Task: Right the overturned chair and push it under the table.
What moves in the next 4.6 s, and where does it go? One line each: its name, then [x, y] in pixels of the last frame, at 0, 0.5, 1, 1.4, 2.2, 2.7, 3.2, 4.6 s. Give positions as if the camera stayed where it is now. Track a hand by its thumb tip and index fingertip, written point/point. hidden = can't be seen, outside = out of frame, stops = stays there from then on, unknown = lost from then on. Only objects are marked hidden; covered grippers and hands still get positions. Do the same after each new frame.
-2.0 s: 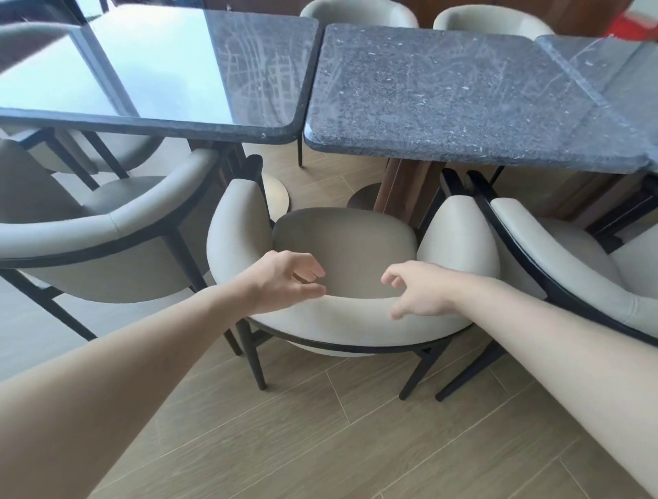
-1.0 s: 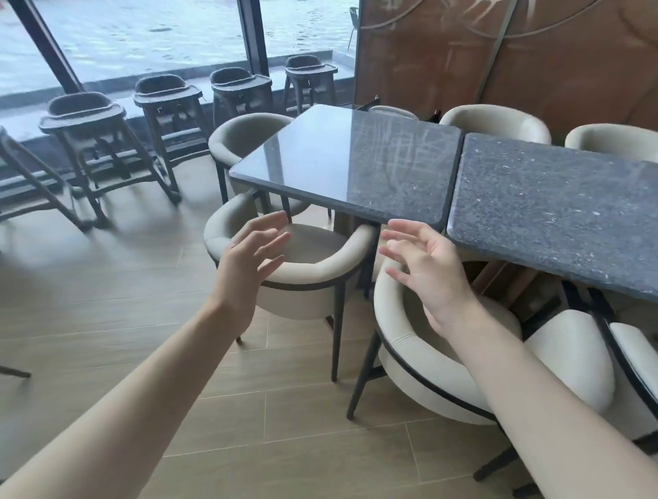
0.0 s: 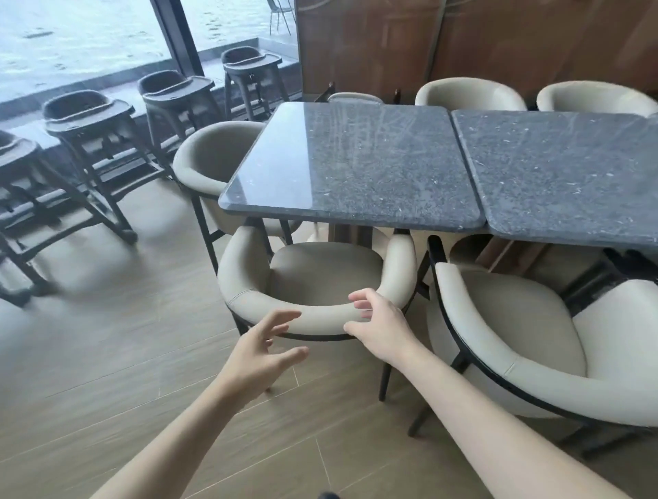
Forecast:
cream armchair with black frame: [321, 283] [310, 290] [308, 295] [308, 308] [306, 332] [306, 336] [316, 333] [316, 333]
left hand: [310, 353]/[309, 317] [306, 336]/[310, 294] [297, 333]/[308, 307] [286, 350]/[298, 329] [292, 379]/[304, 359] [286, 382]/[299, 361] [306, 295]/[307, 276] outside
right hand: [349, 323]/[348, 298] [353, 339]/[359, 305] [367, 333]/[353, 296] [366, 348]/[352, 319] [379, 377]/[360, 345] [375, 386]/[354, 350] [328, 315]/[333, 302] outside

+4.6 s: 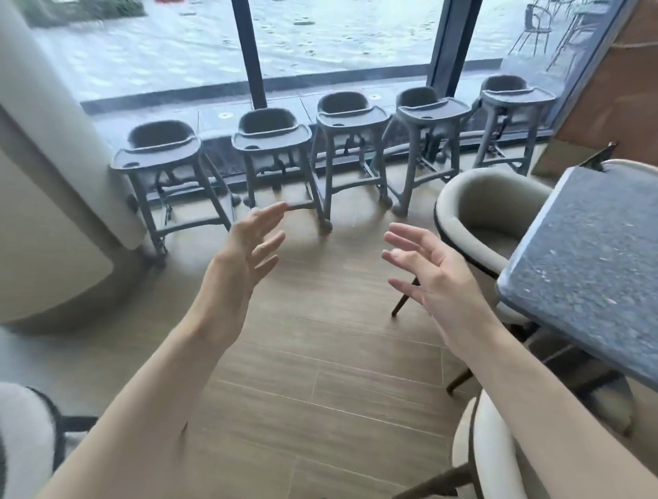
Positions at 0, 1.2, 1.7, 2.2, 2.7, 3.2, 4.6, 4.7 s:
left hand: [252, 215]/[287, 201] [304, 62]/[314, 61] [293, 38]/[303, 36] [326, 28]/[335, 28] [386, 17]/[394, 17] [434, 14]/[442, 14] [587, 15]/[594, 17] [594, 15]/[601, 18]
right hand: [395, 248]/[389, 222] [354, 98]/[350, 89] [336, 73]/[333, 66] [357, 57]/[356, 50] [408, 41]/[408, 36] [448, 36]/[449, 31] [591, 26]/[598, 19] [601, 27]/[608, 20]

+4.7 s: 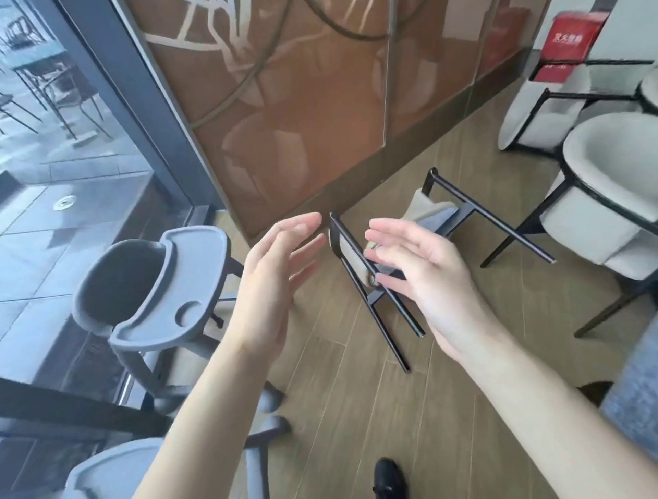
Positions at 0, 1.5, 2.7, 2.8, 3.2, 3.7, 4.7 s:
left hand: [305, 226]/[326, 214] [286, 65]/[297, 66] [408, 95]/[408, 100] [405, 101]/[404, 106] [395, 106]/[395, 116] [413, 98]/[413, 107] [414, 178]/[421, 185]
right hand: [378, 244]/[367, 216] [321, 73]/[318, 62] [390, 101]/[397, 97] [381, 107]/[388, 104] [375, 116]/[380, 113] [394, 109]/[399, 104] [377, 192]/[378, 202]

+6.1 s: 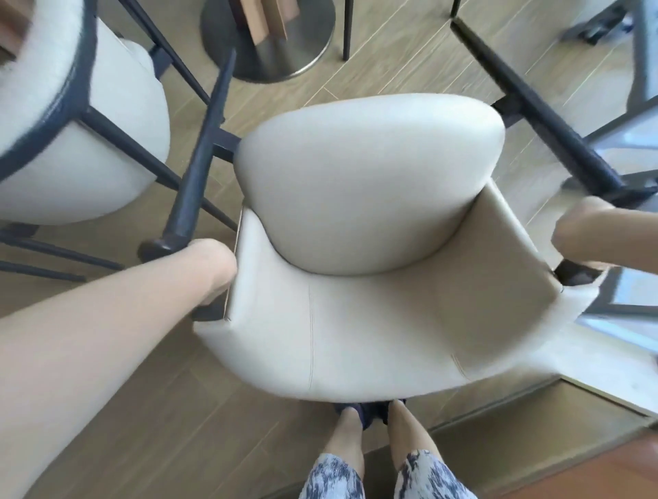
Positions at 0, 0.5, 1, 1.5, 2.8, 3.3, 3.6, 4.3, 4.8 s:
cream armchair with black frame: hidden hidden [362, 207] [341, 131] [323, 52] [310, 18] [305, 8] outside outside

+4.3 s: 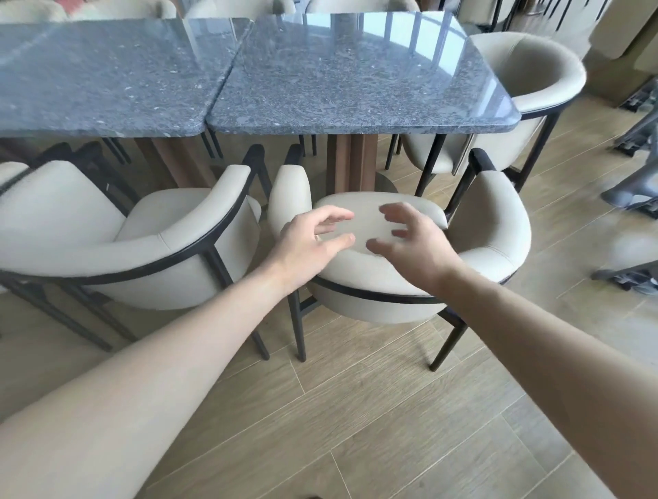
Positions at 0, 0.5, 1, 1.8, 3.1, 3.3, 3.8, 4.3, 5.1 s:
left hand: [347, 233]/[352, 214] [157, 269]/[189, 187] unknown
right hand: [369, 238]/[380, 206] [351, 249]/[341, 160] unknown

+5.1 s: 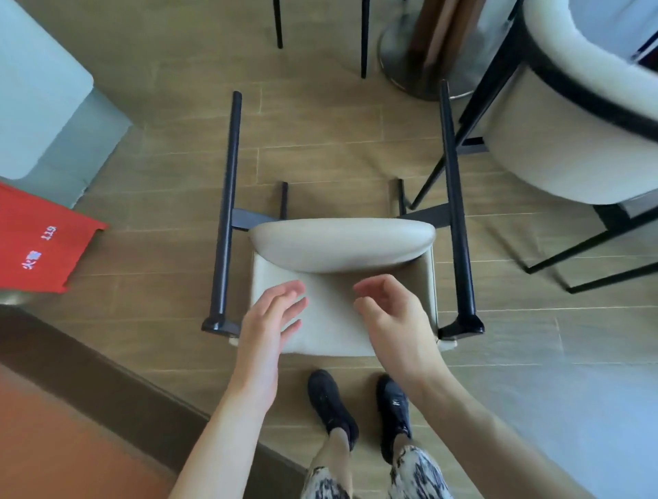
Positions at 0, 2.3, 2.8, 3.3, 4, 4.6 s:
cream armchair with black frame: [342, 276] hidden [347, 231] [342, 210] [328, 163] [319, 107]

